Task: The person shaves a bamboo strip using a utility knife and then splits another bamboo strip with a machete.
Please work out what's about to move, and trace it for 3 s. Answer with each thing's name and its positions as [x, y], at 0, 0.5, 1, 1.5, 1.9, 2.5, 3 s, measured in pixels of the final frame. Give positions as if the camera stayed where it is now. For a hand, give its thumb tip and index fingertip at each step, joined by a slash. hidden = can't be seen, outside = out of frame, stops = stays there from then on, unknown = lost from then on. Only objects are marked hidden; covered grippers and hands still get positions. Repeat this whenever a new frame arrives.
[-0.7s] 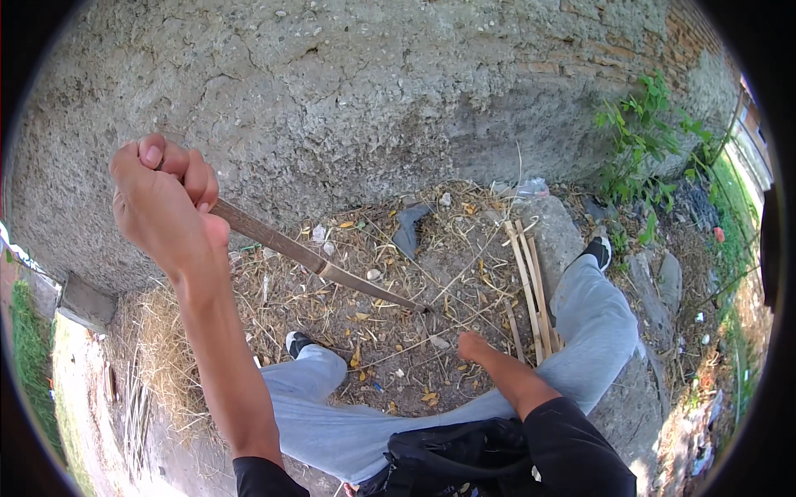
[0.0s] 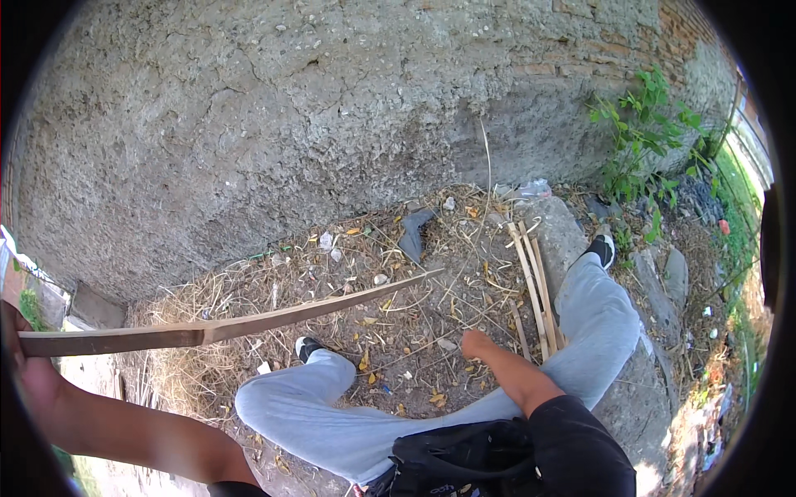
long bamboo strip: [299, 292] [276, 318] [326, 239] [363, 210] [351, 203] [366, 206] [378, 216]
machete with wooden handle: [438, 340] [443, 280] [404, 201] [404, 213] [382, 194] [391, 184] [406, 212]
right hand: [467, 351]/[469, 347] [456, 294]/[468, 302] [446, 246]/[432, 272] [422, 242]/[419, 266] [401, 231]/[408, 258] [414, 219]/[422, 250] [414, 226]/[425, 245]

